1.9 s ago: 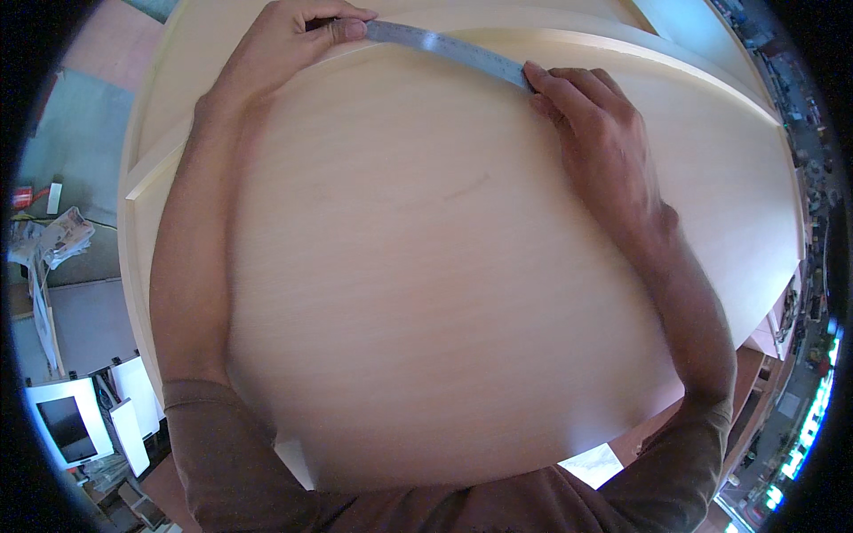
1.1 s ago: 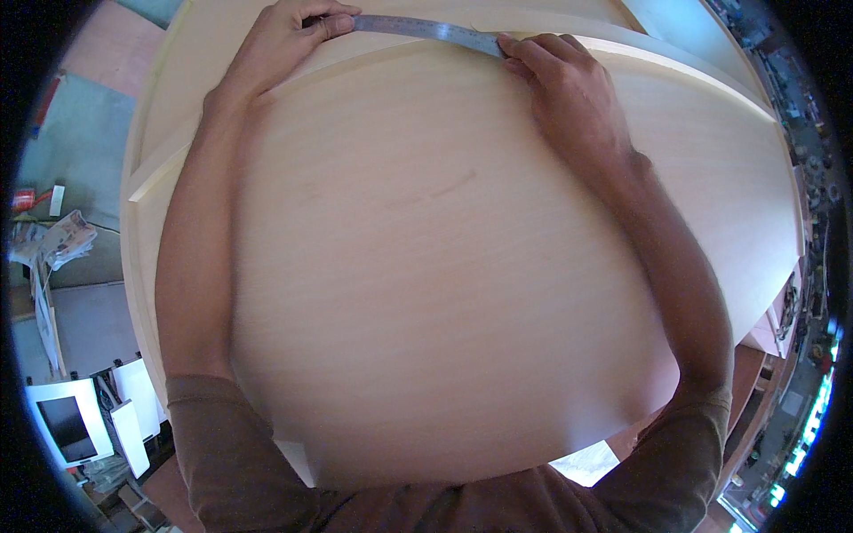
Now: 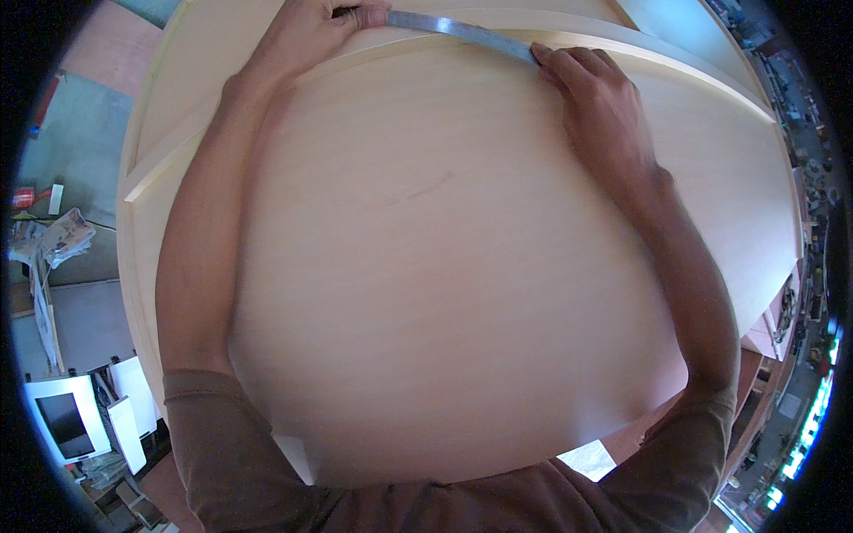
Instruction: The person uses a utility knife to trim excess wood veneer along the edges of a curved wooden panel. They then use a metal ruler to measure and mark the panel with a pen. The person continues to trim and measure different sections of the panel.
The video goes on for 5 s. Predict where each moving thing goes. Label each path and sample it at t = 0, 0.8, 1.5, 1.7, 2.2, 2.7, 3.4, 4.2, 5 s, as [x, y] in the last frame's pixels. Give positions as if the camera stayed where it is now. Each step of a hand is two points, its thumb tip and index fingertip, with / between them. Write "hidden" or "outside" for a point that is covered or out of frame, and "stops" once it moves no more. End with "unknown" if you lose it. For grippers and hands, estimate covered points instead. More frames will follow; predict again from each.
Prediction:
metal ruler: [462, 31] [499, 43] [494, 17] [493, 10] [549, 42] [553, 33] [556, 19] [604, 41] [590, 18]
left hand: [383, 18]/[380, 11] [425, 22]/[421, 13] [418, 2]/outside outside [472, 12]/[472, 3] [476, 7]/[475, 1] outside [535, 1]/outside outside
right hand: [560, 76]/[540, 47] [586, 93]/[572, 67] [575, 61]/[565, 41] [572, 53]/[559, 32] [620, 92]/[617, 75] [622, 80]/[620, 69] [625, 66]/[619, 52] [664, 96]/[659, 79] [653, 63]/[647, 48]

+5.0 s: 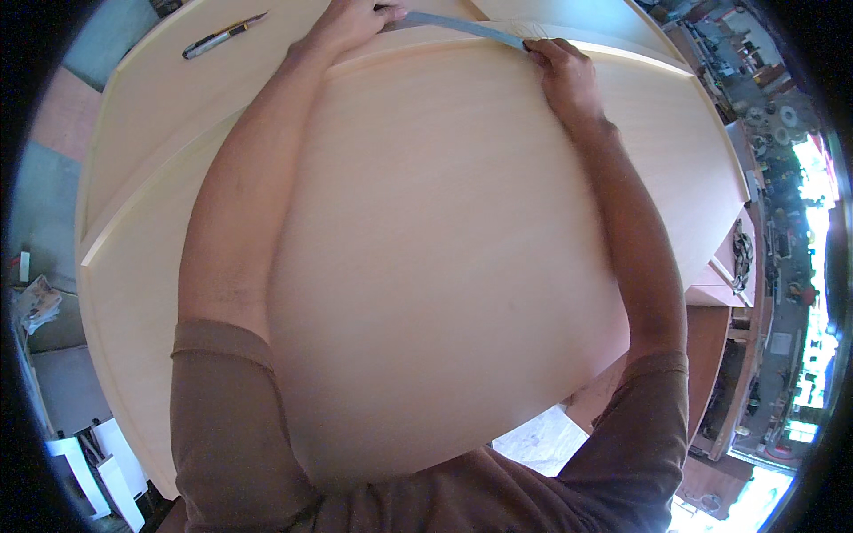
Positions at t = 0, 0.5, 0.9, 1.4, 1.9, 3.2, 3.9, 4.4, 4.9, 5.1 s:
metal ruler: [467, 27] [502, 51] [516, 52] [505, 38] [513, 39] [547, 40] [556, 50] [580, 57] [567, 40] [561, 32]
left hand: [402, 13]/[397, 11] [440, 24]/[436, 19] [450, 26]/[434, 22] [434, 21]/[424, 17] [452, 19]/[434, 13] [500, 21]/[488, 19] [502, 28]/[494, 23] [530, 30]/[523, 27] [518, 19]/[508, 18] [515, 17]/[502, 14]
right hand: [535, 54]/[528, 41] [568, 94]/[562, 80] [584, 94]/[576, 80] [571, 67]/[565, 57] [580, 71]/[572, 61] [602, 73]/[592, 60] [612, 87]/[603, 74] [627, 88]/[619, 79] [615, 68]/[607, 58] [612, 58]/[601, 46]

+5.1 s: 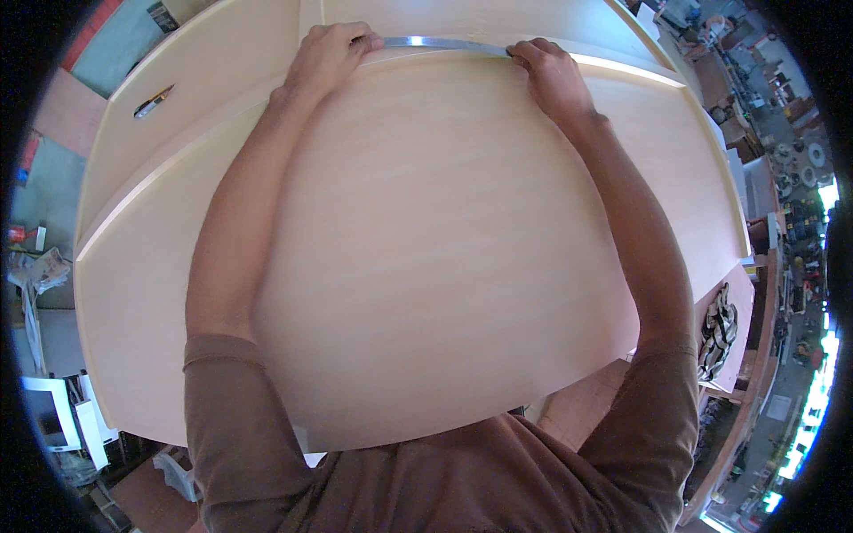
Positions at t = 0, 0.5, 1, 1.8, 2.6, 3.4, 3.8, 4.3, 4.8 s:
metal ruler: [445, 43] [464, 68] [452, 58] [502, 59] [514, 62] [521, 51] [531, 56] [545, 54] [542, 54]
left hand: [377, 39]/[371, 38] [391, 54]/[389, 42] [388, 46]/[383, 43] [440, 44]/[438, 40] [453, 39]/[447, 37] [458, 31]/[453, 34] [470, 36]/[467, 34] [487, 32]/[483, 33] [485, 40]/[477, 35]
right hand: [527, 64]/[512, 51] [539, 101]/[533, 90] [526, 86]/[516, 74] [569, 91]/[563, 81] [577, 95]/[571, 85] [581, 81]/[574, 72] [587, 87]/[582, 79] [602, 84]/[595, 76] [603, 82]/[597, 73]

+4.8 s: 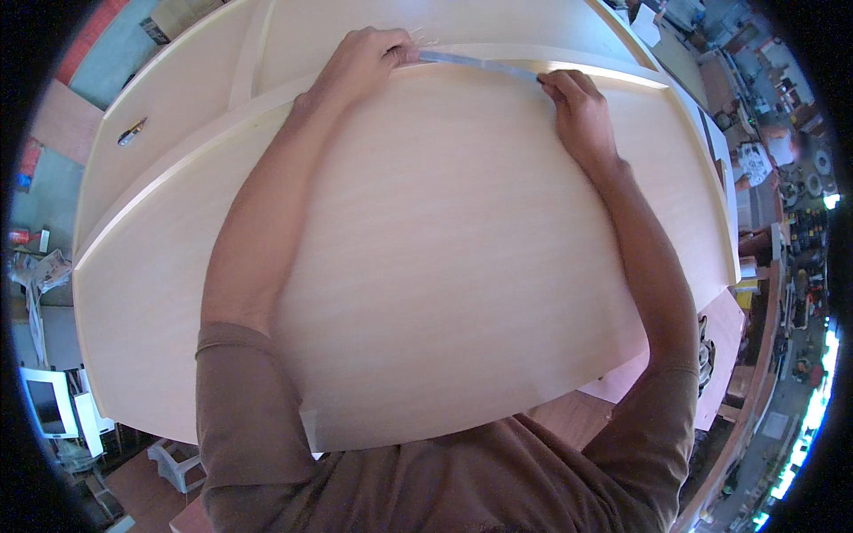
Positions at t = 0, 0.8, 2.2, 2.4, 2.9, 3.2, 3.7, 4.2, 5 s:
metal ruler: [477, 63] [479, 62] [510, 61] [513, 58] [556, 74] [552, 61] [575, 77] [587, 73] [606, 84]
left hand: [413, 55]/[408, 50] [413, 50]/[407, 48] [442, 50]/[438, 52] [458, 40]/[448, 39] [503, 44]/[497, 45] [492, 36]/[489, 38] [520, 49]/[514, 48] [533, 41]/[528, 46] [564, 59]/[560, 57]
right hand: [552, 88]/[544, 78] [546, 90]/[541, 82] [578, 93]/[567, 81] [578, 88]/[569, 78] [606, 108]/[603, 98] [604, 94]/[598, 82] [621, 108]/[617, 101] [633, 107]/[627, 98] [644, 117]/[641, 111]

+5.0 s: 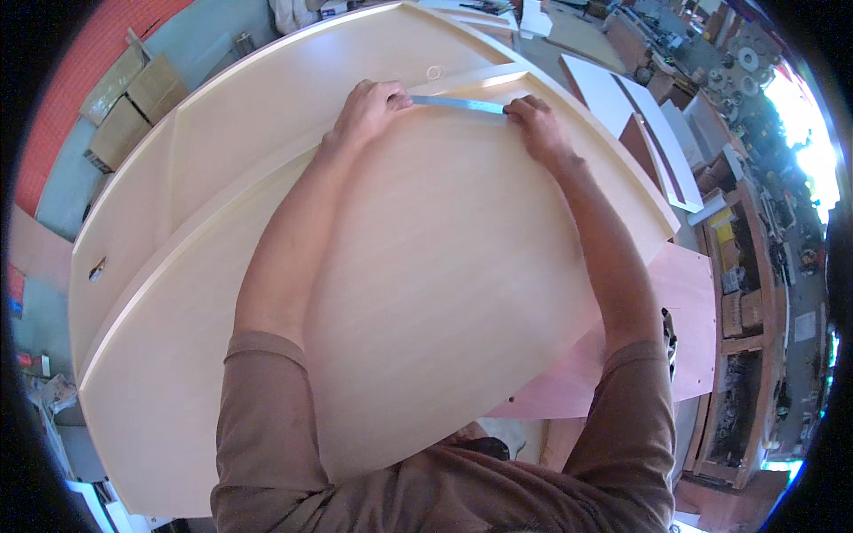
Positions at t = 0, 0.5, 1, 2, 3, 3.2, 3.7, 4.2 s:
metal ruler: [457, 103] [457, 96] [447, 86] [480, 83] [493, 84] [491, 82] [485, 80] [477, 75]
left hand: [406, 101]/[403, 100] [406, 93]/[403, 92] [397, 87]/[390, 88] [430, 80]/[428, 81] [452, 81]/[442, 76] [451, 78]/[442, 73] [445, 74]/[435, 73] [439, 70]/[431, 70]
right hand: [510, 115]/[506, 110] [509, 105]/[505, 101] [497, 91]/[493, 87] [527, 96]/[524, 91] [536, 96]/[532, 90] [533, 93]/[531, 89] [529, 89]/[527, 86] [523, 82]/[521, 78]

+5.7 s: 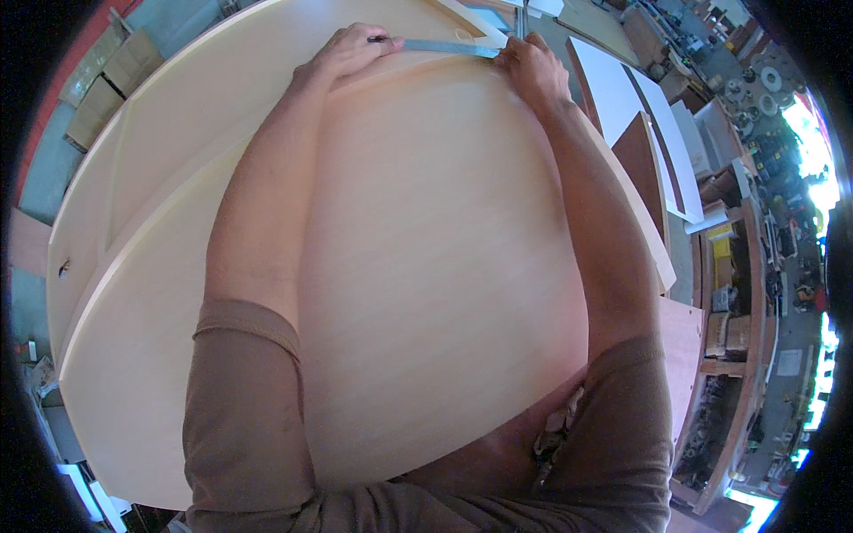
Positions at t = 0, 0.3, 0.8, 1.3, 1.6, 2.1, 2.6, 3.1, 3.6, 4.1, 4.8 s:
metal ruler: [450, 47] [448, 45] [450, 46] [454, 47] [457, 49] outside [312, 14] outside outside outside [444, 49]
left hand: [401, 44]/[387, 41] [400, 44]/[385, 42] [401, 43]/[386, 44] [403, 45]/[388, 47] [404, 46]/[389, 45] [364, 13]/[350, 28] [321, 6]/[334, 21] outside/[343, 21] [323, 3]/[325, 25] [320, 3]/[319, 27] [398, 54]/[390, 49]
right hand: [499, 60]/[504, 53] [497, 58]/[504, 52] [499, 55]/[505, 53] [500, 57]/[513, 48] [500, 59]/[517, 48] [485, 60]/[481, 49] [509, 39]/[503, 37] [504, 50]/[510, 31] [440, 85]/[453, 65] [407, 82]/[440, 50] [491, 59]/[496, 52]

